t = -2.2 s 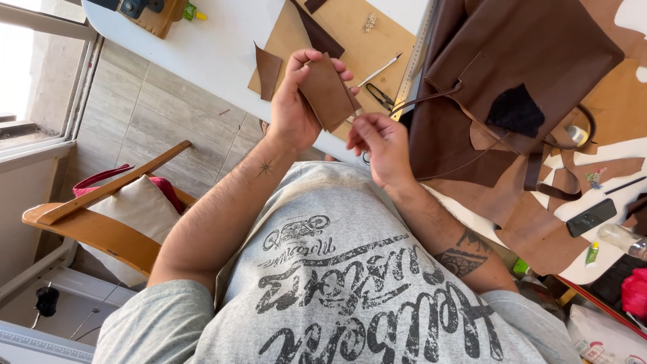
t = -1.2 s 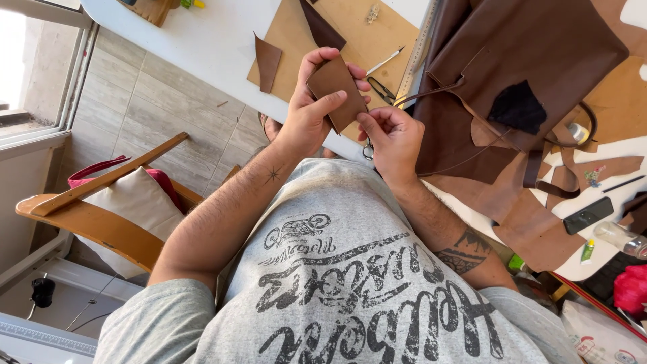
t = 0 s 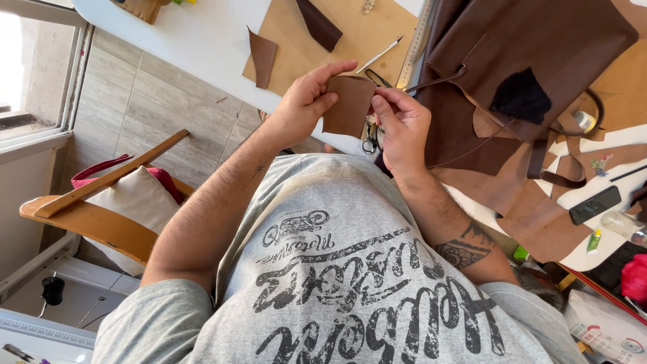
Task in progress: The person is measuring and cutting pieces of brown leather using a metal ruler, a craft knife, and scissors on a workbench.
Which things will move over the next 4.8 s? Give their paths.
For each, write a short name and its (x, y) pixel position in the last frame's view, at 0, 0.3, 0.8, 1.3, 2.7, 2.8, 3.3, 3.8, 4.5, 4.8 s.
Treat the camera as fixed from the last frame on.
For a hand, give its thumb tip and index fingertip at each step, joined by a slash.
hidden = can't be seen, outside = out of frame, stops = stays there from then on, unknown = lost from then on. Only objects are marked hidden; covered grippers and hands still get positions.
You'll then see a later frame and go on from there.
small brown leather rectangle: (348, 105) (346, 111) (353, 119) (349, 120) (290, 97) (292, 98) (312, 94) (321, 86) (306, 68) (306, 68)
wider brown leather rectangle: (349, 105) (348, 110) (354, 118) (351, 120) (302, 102) (302, 104) (322, 99) (330, 92) (356, 52) (356, 52)
left hand: (333, 95)/(354, 65) (329, 102)/(355, 75) (336, 115)/(359, 78) (339, 141)/(347, 115) (286, 102)/(290, 102) (288, 103)/(292, 103) (307, 99)/(308, 101) (312, 89)/(314, 93) (297, 42)/(286, 21) (304, 7)/outside
right hand: (373, 98)/(374, 91) (369, 101)/(369, 96) (375, 95)/(376, 95) (371, 94)/(372, 95) (303, 118)/(304, 117) (305, 118)/(307, 118) (329, 109)/(329, 110) (341, 99)/(340, 95) (375, 67)/(374, 65) (360, 122)/(356, 123)

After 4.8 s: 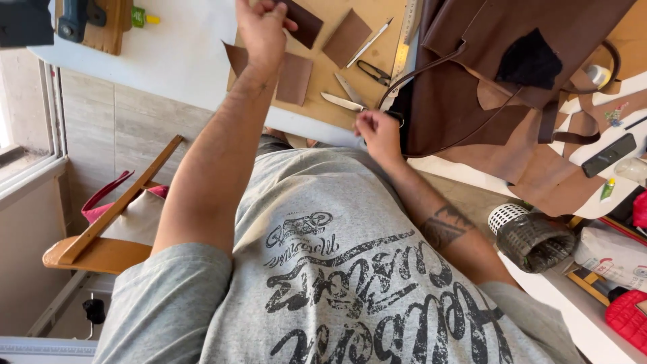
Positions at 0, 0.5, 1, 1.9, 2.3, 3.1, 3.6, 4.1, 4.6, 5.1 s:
metal ruler: (407, 32) (407, 32) (406, 21) (400, 36) (383, 30) (292, 92) (295, 90) (294, 82) stops
left hand: (279, 7)/outside (239, 47)/(233, 13) (290, 110)/(304, 84) (279, 112)/(292, 89) (272, 115)/(291, 88) (283, 97)/(282, 81) (284, 81)/(287, 67) (277, 80)/(285, 66) (262, 81)/(274, 72) (252, 81)/(263, 72)
right hand: (358, 120)/(355, 121) (391, 74)/(399, 67) (390, 57)/(407, 46) (401, 48)/(401, 47) (383, 13)/(382, 12) (311, 156)/(308, 153) (304, 153)/(312, 137) stops

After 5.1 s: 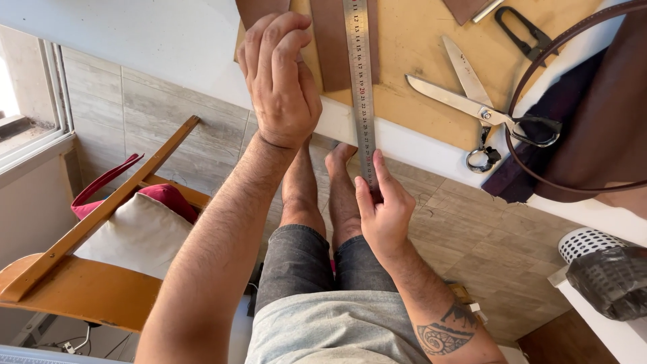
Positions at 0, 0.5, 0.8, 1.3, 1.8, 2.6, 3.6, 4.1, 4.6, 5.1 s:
silver craft knife: (487, 10) (487, 10) (487, 10) (487, 10) (487, 10) (487, 10) (487, 10) outside (461, 24) (401, 64)
left hand: (285, 56)/(308, 38) (327, 53)/(336, 44) (336, 59)/(344, 29) (319, 60)/(343, 32) (322, 58)/(345, 30) (334, 55)/(354, 30) (381, 85)/(347, 36) (377, 83)/(343, 37) (378, 83)/(345, 36) (372, 79)/(346, 36)
right hand: (360, 177)/(377, 154) (360, 178)/(378, 152) (360, 178)/(377, 153) (361, 178)/(378, 153) (362, 178)/(378, 152) (359, 178)/(377, 153) outside outside unknown

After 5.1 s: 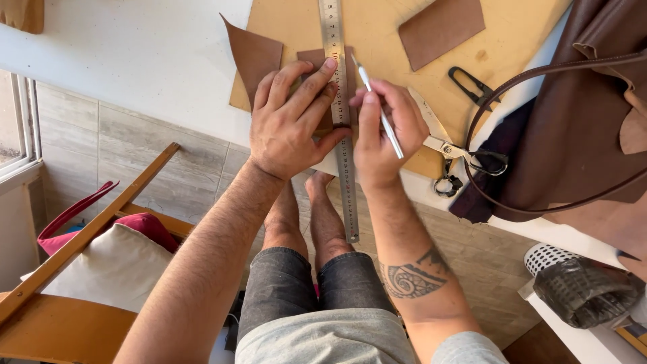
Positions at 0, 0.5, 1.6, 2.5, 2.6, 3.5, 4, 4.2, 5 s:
silver craft knife: (379, 109) (362, 102) (358, 105) (356, 164) (359, 171) (356, 175) (358, 175) (360, 173) (349, 97)
left hand: (355, 122)/(332, 87) (347, 114)/(335, 86) (335, 103)/(332, 91) (355, 122)/(329, 91) (358, 124)/(329, 91) (352, 116)/(331, 88) (349, 116)/(331, 86) (347, 114)/(331, 88) (339, 108)/(336, 85)
right hand: (374, 92)/(368, 87) (366, 79)/(355, 72) (359, 81)/(351, 75) (361, 136)/(356, 132) (362, 144)/(356, 139) (360, 154)/(356, 147) (359, 156)/(356, 148) (363, 159)/(358, 152) (361, 78)/(352, 72)

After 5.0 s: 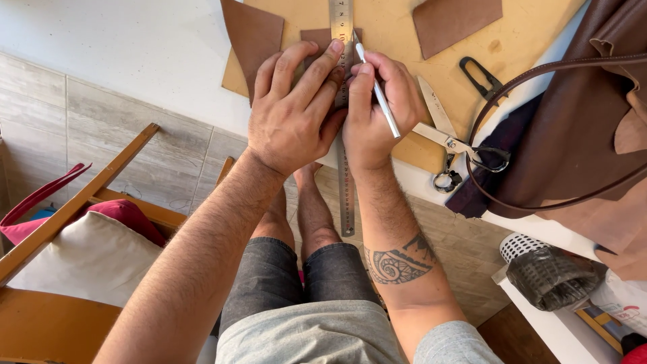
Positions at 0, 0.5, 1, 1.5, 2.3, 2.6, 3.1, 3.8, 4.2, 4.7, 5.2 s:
silver craft knife: (376, 87) (376, 108) (374, 167) (385, 120) (378, 120) (375, 168) (383, 108) (375, 102) (376, 87) (374, 86) (384, 53)
left hand: (347, 96)/(343, 71) (346, 95)/(340, 77) (357, 106)/(339, 74) (357, 104)/(341, 71) (349, 99)/(340, 74) (356, 107)/(340, 75) (354, 102)/(342, 73) (345, 97)/(341, 75) (347, 97)/(342, 74) (346, 96)/(343, 70) (356, 103)/(340, 71)
right hand: (373, 64)/(363, 57) (372, 85)/(364, 79) (370, 146)/(366, 141) (381, 99)/(372, 92) (370, 98)/(364, 93) (370, 145)/(365, 140) (378, 81)/(370, 75) (369, 75)/(363, 72) (371, 64)/(363, 56) (370, 64)/(363, 57) (365, 41)/(371, 21)

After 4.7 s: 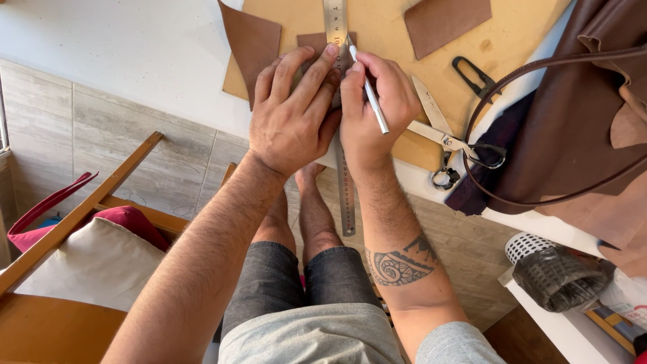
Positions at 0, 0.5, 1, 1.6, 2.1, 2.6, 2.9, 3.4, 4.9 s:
wider brown leather rectangle: (447, 23) (447, 23) outside outside outside outside stops
silver craft knife: (368, 87) (376, 55) (366, 43) (362, 38) (398, 17) (374, 82) (370, 91) (367, 98) (371, 95)
large metal scissors: (448, 142) (448, 142) (452, 139) (452, 134) (469, 90) (470, 127) stops
black thread snips: (475, 79) (475, 79) (475, 79) (475, 79) (495, 46) (504, 50) stops
left hand: (341, 97)/(338, 72) (351, 103)/(336, 73) (350, 102)/(336, 72) (349, 105)/(337, 68) (345, 102)/(336, 68) (351, 100)/(340, 66) stops
right hand: (363, 66)/(356, 59) (358, 44)/(363, 25) (354, 27)/(351, 8) (355, 21)/(351, 9) outside (358, 61)/(363, 48) (356, 63)/(360, 53) (355, 65)/(357, 59) (359, 63)/(358, 58)

